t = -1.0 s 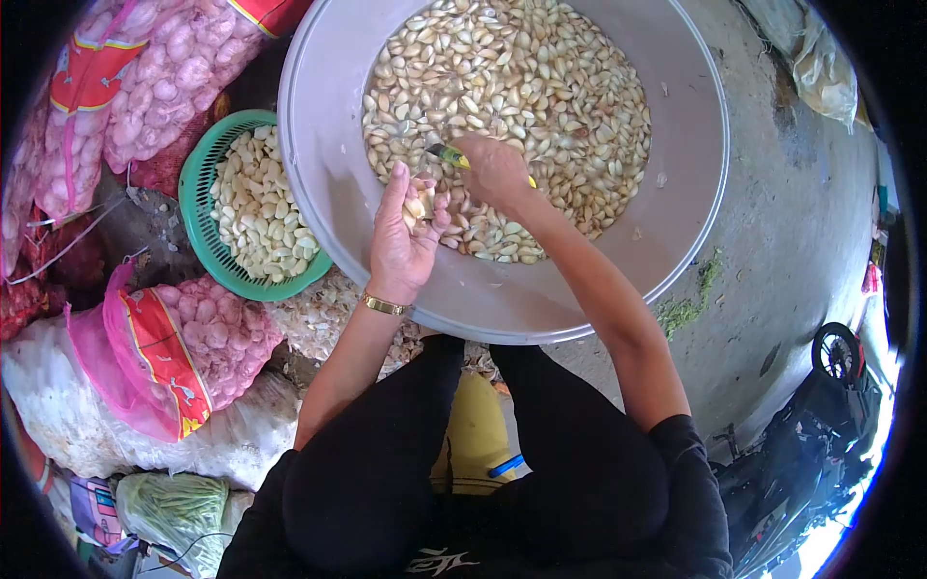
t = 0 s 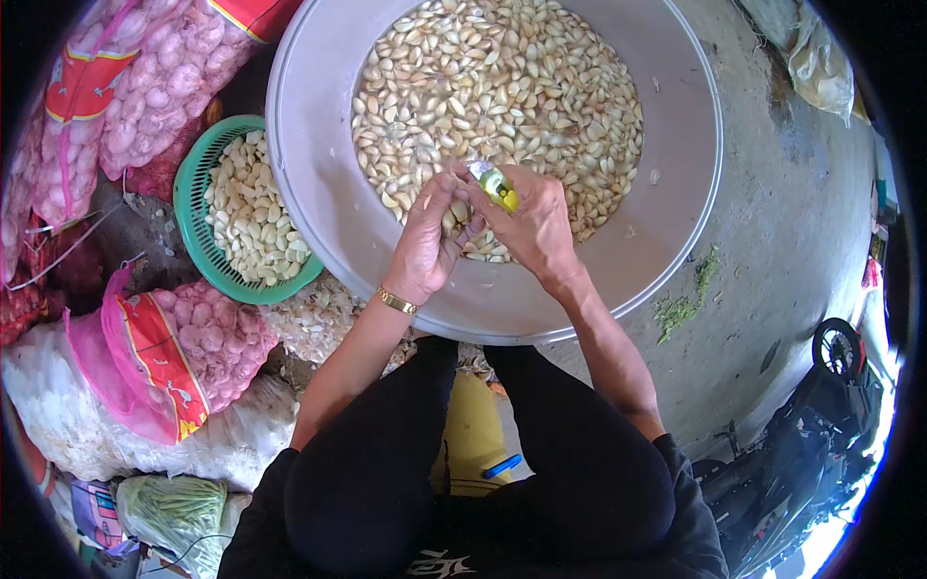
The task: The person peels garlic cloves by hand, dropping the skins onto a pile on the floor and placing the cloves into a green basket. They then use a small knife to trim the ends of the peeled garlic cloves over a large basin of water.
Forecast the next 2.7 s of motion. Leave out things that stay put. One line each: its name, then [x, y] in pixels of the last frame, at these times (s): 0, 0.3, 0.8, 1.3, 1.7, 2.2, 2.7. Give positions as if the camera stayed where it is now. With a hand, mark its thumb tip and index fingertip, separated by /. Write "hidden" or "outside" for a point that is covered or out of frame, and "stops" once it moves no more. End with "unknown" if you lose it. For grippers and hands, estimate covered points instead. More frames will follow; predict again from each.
small yellow utility knife: [497, 187] [514, 187] [540, 109] [534, 149] [556, 232] hidden outside
handful of garlic cloves: [455, 216] [453, 220] [411, 209] [427, 218] [429, 241] hidden outside
single garlic clove: hidden hidden hidden [496, 117] [482, 208] hidden outside
left hand: [441, 177]/[463, 174] [447, 179]/[459, 179] [394, 182]/[412, 188] [441, 191]/[445, 190] [479, 228]/[481, 194] unknown
right hand: [474, 194]/[490, 188] [479, 195]/[485, 187] [526, 111]/[534, 95] [496, 141]/[495, 125] [502, 210]/[499, 215] unknown

